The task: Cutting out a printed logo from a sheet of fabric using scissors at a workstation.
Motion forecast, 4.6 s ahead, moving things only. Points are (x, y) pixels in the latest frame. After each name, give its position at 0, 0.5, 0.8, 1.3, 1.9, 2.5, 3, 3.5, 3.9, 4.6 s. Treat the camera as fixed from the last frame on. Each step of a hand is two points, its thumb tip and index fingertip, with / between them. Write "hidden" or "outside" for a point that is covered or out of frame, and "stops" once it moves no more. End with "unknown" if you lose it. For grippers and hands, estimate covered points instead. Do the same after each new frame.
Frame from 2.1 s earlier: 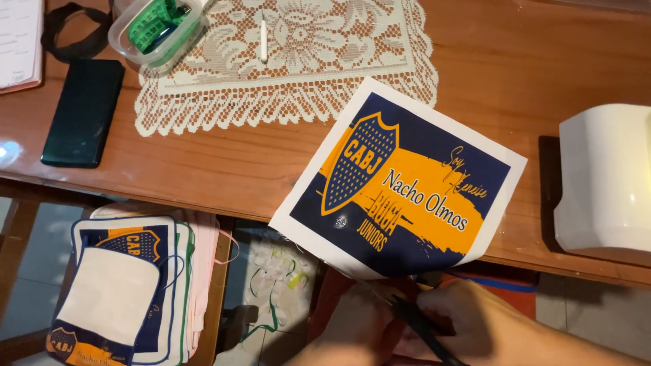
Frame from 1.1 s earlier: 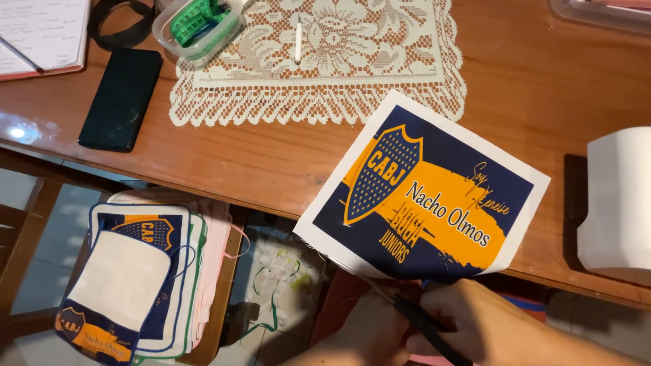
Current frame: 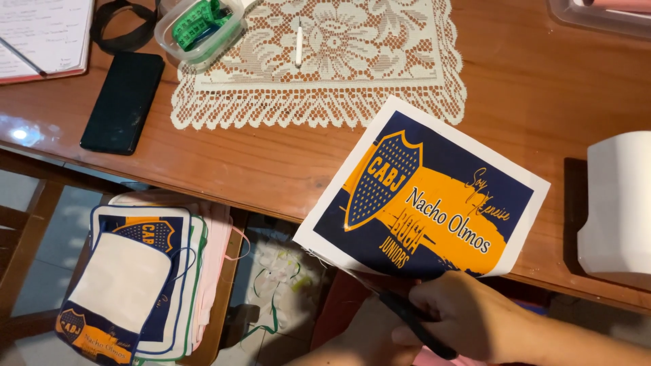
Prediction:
navy and yellow Boca Juniors printed fabric: (422, 205) (422, 207) (421, 207) (423, 210) (423, 212) (417, 215) (423, 208) (417, 160) (421, 135) (421, 135)
black-handled scissors: (378, 293) (370, 288) (364, 285) (353, 282) (344, 277) (339, 278) (333, 281) (383, 130) (505, 61) (342, 273)
left hand: (410, 335)/(412, 323) (411, 333)/(414, 323) (409, 333)/(413, 323) (409, 329)/(414, 321) (407, 308)/(409, 303) (427, 333)/(420, 306) (423, 364)/(435, 365) (259, 277)/(257, 283) (267, 247)/(267, 238) (392, 287)/(392, 270)
right hand: (397, 339)/(440, 334) (388, 334)/(430, 330) (382, 330)/(424, 317) (370, 326)/(412, 315) (360, 320)/(405, 311) (352, 319)/(397, 308) (365, 319)/(394, 305) (413, 163)/(428, 137) (479, 131)/(499, 117) (379, 312)/(380, 292)

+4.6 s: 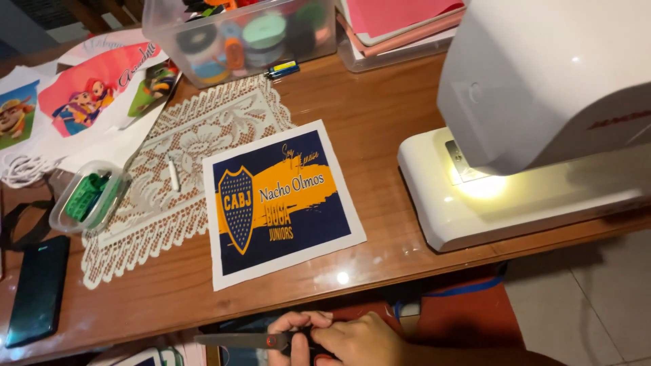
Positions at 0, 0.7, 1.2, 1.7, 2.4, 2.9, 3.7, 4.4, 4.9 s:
navy and yellow Boca Juniors printed fabric: (281, 201) (289, 221) (310, 258) (306, 266) stops
black-handled scissors: (277, 341) (452, 274) (365, 297) (349, 302) (351, 299) (351, 300) (349, 297) (348, 302) (352, 303)
left hand: (302, 336)/(305, 320) (355, 295)/(357, 261) (305, 313)/(310, 307) (307, 317)/(313, 309) (295, 312)/(309, 304) (300, 313)/(313, 304) (304, 312)/(318, 305) (294, 316)/(307, 316) (305, 319)/(313, 318)
right hand: (321, 360)/(319, 341) (444, 321)/(449, 297) (400, 337)/(411, 293) (381, 346)/(397, 300) (379, 334)/(407, 302) (378, 334)/(407, 302) (379, 335)/(404, 299) (386, 321)/(402, 304) (381, 331)/(406, 306)

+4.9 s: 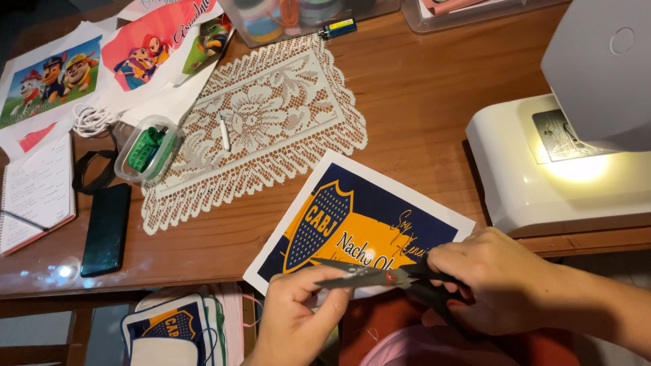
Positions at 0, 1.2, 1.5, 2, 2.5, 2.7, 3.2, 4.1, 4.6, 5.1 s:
navy and yellow Boca Juniors printed fabric: (354, 237) (352, 241) (351, 247) (351, 256) (355, 260) (355, 260) (365, 255) (340, 198) (346, 212) (350, 216)
black-handled scissors: (396, 278) (398, 281) (402, 281) (403, 283) (401, 282) (404, 281) (431, 278) (479, 273) (413, 267) (407, 272)
left hand: (349, 286)/(356, 286) (348, 292)/(355, 291) (345, 288)/(353, 286) (351, 294)/(351, 297) (364, 295)/(345, 305) (367, 297)/(350, 307) (358, 267)/(358, 239) (375, 275)/(390, 265) (363, 277)/(372, 273) (362, 280)/(364, 285)
right hand: (425, 308)/(455, 287) (434, 308)/(462, 287) (433, 310)/(465, 287) (439, 306)/(470, 284) (441, 302)/(465, 282) (452, 291)/(469, 278) (480, 338)/(503, 334) (503, 316)/(516, 280) (440, 307)/(458, 271) (435, 312)/(456, 279)

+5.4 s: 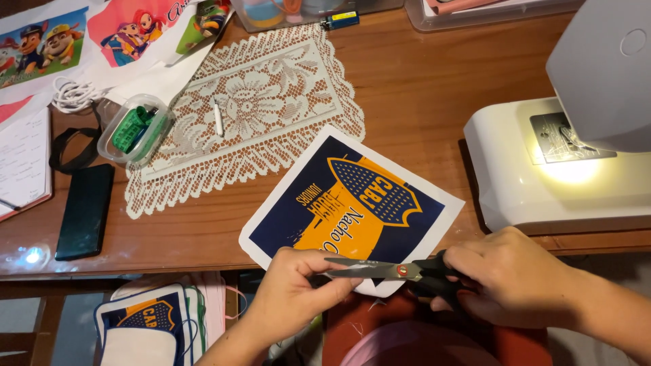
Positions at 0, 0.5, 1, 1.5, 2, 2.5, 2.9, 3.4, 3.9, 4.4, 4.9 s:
navy and yellow Boca Juniors printed fabric: (348, 213) (349, 218) (353, 224) (343, 197) (321, 171) (332, 198) (333, 198) (335, 200) (341, 206) (343, 212) (344, 216)
black-handled scissors: (406, 270) (407, 273) (405, 278) (428, 294) (452, 311) (405, 251) (399, 242) (390, 261) (387, 264) (395, 272) (395, 278)
left hand: (359, 278)/(362, 284) (361, 285)/(358, 287) (370, 292)/(359, 296) (314, 232)/(321, 202) (339, 257)/(379, 234) (341, 260)/(338, 255) (333, 264)/(346, 252) (343, 266)/(350, 260) (363, 272)/(369, 262) (355, 283)/(353, 283) (354, 287)/(358, 284)
right hand: (435, 301)/(463, 282) (435, 304)/(469, 281) (439, 295)/(469, 276) (471, 334)/(471, 320) (477, 347)/(483, 307) (426, 293)/(443, 260) (422, 284)/(429, 249) (415, 304)/(435, 271) (410, 307)/(439, 272) (421, 306)/(450, 282) (420, 315)/(453, 287)

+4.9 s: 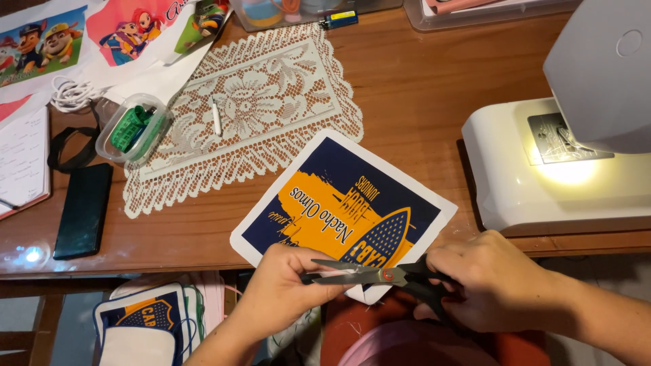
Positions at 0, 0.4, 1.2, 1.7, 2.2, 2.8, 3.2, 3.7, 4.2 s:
navy and yellow Boca Juniors printed fabric: (341, 215) (342, 220) (347, 225) (316, 183) (320, 192) (332, 209) (334, 214) (335, 223) (337, 228)
black-handled scissors: (392, 276) (395, 278) (436, 327) (436, 327) (426, 262) (390, 267) (394, 271) (403, 272) (404, 276)
left hand: (350, 284)/(354, 281) (352, 290)/(355, 278) (348, 291)/(345, 277) (337, 220)/(349, 173) (343, 261)/(354, 252) (351, 276)/(357, 270) (351, 280)/(365, 273) (348, 283)/(341, 291) (355, 291)/(350, 289)
right hand: (416, 313)/(450, 284) (420, 315)/(455, 285) (452, 328)/(484, 339) (451, 324)/(463, 333) (439, 306)/(464, 274) (410, 309)/(432, 269) (416, 304)/(442, 278) (427, 302)/(459, 283) (427, 308)/(459, 283)

